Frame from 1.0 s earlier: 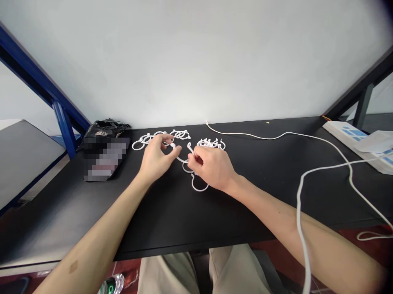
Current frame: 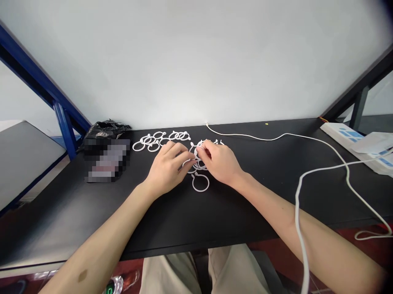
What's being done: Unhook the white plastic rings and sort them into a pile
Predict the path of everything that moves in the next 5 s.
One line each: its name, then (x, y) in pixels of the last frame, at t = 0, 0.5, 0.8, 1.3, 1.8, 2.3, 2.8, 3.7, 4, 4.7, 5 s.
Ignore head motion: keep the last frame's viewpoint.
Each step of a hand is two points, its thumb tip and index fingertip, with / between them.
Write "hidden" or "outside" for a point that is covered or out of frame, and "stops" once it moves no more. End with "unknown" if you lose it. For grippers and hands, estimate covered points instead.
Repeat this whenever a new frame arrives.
white plastic ring: (193, 154) (188, 155) (201, 151) hidden hidden hidden hidden hidden hidden hidden hidden
white plastic ring: hidden hidden (164, 144) (192, 150) (187, 154) (203, 145) hidden hidden hidden hidden hidden
white plastic ring: hidden hidden hidden hidden hidden hidden (177, 139) (191, 154) (189, 149) (206, 143) hidden
white plastic ring: (189, 166) (189, 166) (189, 166) (189, 166) (189, 166) (189, 166) (187, 162) (186, 154) stops
left hand: (191, 159)/(193, 159) (183, 150)/(173, 136) (169, 149)/(167, 148) (184, 154)/(191, 159) (182, 150)/(175, 137) (176, 144)/(174, 137) (178, 144)/(177, 145) (186, 152)/(186, 142) (185, 148)/(180, 141) (175, 148)/(181, 146) (178, 151)/(178, 151)
right hand: (198, 148)/(203, 157) (196, 155)/(204, 164) (201, 149)/(212, 161) (197, 148)/(203, 158) (194, 156)/(201, 165) (205, 146)/(208, 141) (185, 169)/(187, 156) (193, 157)/(201, 168) (196, 151)/(202, 163) (206, 140)/(213, 149) (201, 145)/(205, 150)

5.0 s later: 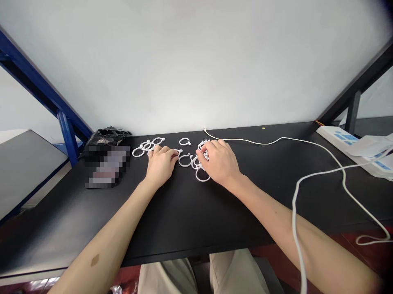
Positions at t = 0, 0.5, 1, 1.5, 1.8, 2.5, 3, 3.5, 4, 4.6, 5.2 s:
white plastic ring: (176, 153) (191, 154) (188, 158) (204, 149) hidden hidden hidden hidden hidden hidden hidden
white plastic ring: (185, 141) (185, 141) (185, 141) (185, 142) (181, 144) (189, 162) (193, 158) (202, 149) hidden hidden hidden
white plastic ring: hidden (153, 153) (153, 153) (153, 153) (153, 153) (153, 153) (164, 153) (174, 152) (186, 164) (192, 156) hidden
white plastic ring: hidden hidden hidden hidden hidden hidden hidden hidden (148, 149) (163, 153) (178, 156)
left hand: (177, 157)/(177, 157) (187, 156)/(189, 155) (184, 154)/(180, 142) (179, 147)/(183, 143) (180, 147)/(181, 150) (186, 164)/(185, 169) (174, 155)/(170, 151) (170, 156)/(171, 159) (183, 165)/(186, 162) (169, 151)/(169, 146) (175, 161)/(175, 164)
right hand: (199, 151)/(202, 155) (197, 152)/(198, 159) (192, 158)/(198, 170) (204, 146)/(211, 158) (205, 145)/(210, 147) (193, 162)/(200, 169) (199, 157)/(208, 170) (201, 149)/(207, 157) (190, 166)/(198, 173) (195, 154)/(201, 164) (196, 157)/(196, 149)

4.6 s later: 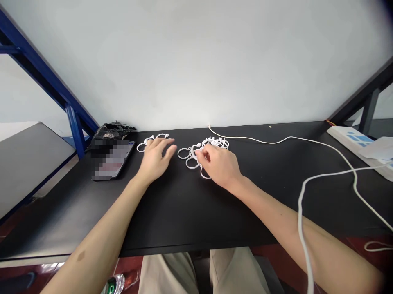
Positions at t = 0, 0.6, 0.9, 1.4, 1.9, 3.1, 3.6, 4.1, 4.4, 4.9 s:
white plastic ring: (168, 148) (182, 152) (189, 157) (194, 155) (207, 147) hidden hidden hidden hidden hidden
white plastic ring: (149, 141) (149, 141) (149, 141) (160, 145) (172, 149) (200, 145) hidden hidden hidden hidden
white plastic ring: (142, 148) (142, 148) (142, 148) (142, 148) (142, 148) (148, 143) (167, 162) (189, 165) (188, 156) (210, 145)
white plastic ring: (161, 136) (161, 136) (161, 136) (161, 136) (161, 136) (161, 136) (161, 136) (161, 136) (161, 136) (165, 144)
left hand: (173, 147)/(174, 141) (179, 157)/(179, 159) (190, 159)/(188, 157) (175, 149)/(169, 141) (175, 153)/(174, 155) (164, 148)/(157, 143) (166, 156)/(162, 158) (185, 161)/(187, 154) (180, 150)/(177, 144) (168, 145)/(165, 148)
right hand: (199, 151)/(206, 160) (200, 153)/(201, 146) (192, 158)/(198, 165) (202, 154)/(207, 165) (203, 145)/(209, 152) (207, 143)/(210, 153) (202, 148)/(205, 153) (192, 164)/(199, 171) (196, 157)/(202, 165) (208, 143)/(214, 150)

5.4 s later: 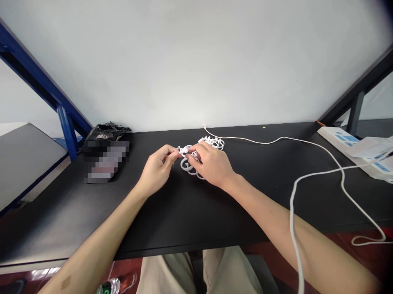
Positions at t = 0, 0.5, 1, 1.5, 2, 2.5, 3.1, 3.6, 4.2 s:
white plastic ring: (184, 152) (185, 158) (179, 156) (201, 145) hidden hidden hidden hidden hidden
left hand: (179, 151)/(179, 159) (181, 159)/(183, 157) (178, 152)/(171, 143) (188, 168)/(184, 152) (187, 170)/(184, 156) (187, 171)/(185, 155) (187, 171)/(182, 153) (176, 158)/(171, 149) (165, 158)/(163, 151)
right hand: (187, 154)/(189, 154) (187, 158)/(193, 166) (186, 159)/(193, 168) (203, 142)/(209, 152) (198, 146)/(200, 142) (191, 151)/(195, 138) (187, 157)/(192, 139) (197, 144)/(204, 136) (196, 149)/(202, 143)

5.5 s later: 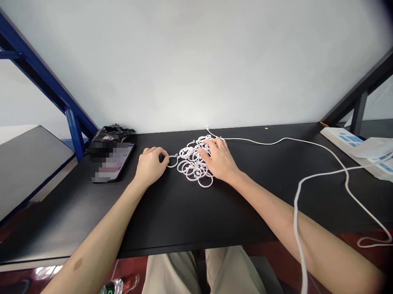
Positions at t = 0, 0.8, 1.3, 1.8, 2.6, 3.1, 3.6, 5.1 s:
white plastic ring: (172, 162) (184, 155) (186, 154) (187, 157) (185, 156) (186, 156) (185, 156) (154, 151)
left hand: (167, 157)/(168, 158) (181, 154)/(180, 158) (183, 155)/(184, 158) (185, 158)/(187, 158) (183, 159)/(186, 157) (185, 159)/(185, 159) (184, 159)/(185, 159) (164, 152)/(157, 147)
right hand: (200, 148)/(203, 142) (191, 156)/(188, 153) (190, 159)/(186, 153) (190, 158)/(189, 158) (192, 157)/(186, 156) (193, 157)/(186, 157) (192, 158)/(186, 156) (189, 167)/(190, 163)

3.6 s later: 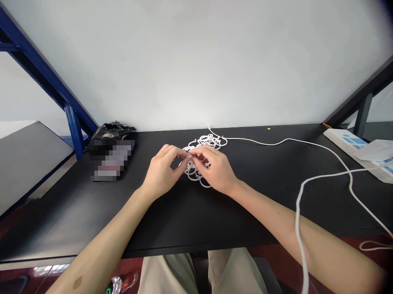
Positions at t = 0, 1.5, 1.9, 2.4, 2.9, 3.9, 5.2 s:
white plastic ring: (187, 156) (155, 150) (151, 151) stops
white plastic ring: hidden (185, 166) (184, 162) (184, 160) (183, 160) (155, 153) (153, 152)
left hand: (186, 159)/(187, 159) (165, 151)/(158, 146) (191, 166)/(190, 153) (189, 165)/(189, 153) (190, 166)/(188, 154) (159, 149)/(154, 143) (179, 156)/(187, 163)
right hand: (194, 158)/(188, 156) (190, 167)/(191, 163) (192, 163)/(190, 162) (195, 158)/(187, 156) (194, 156)/(189, 158) (200, 155)/(198, 153) (201, 152)/(191, 138)

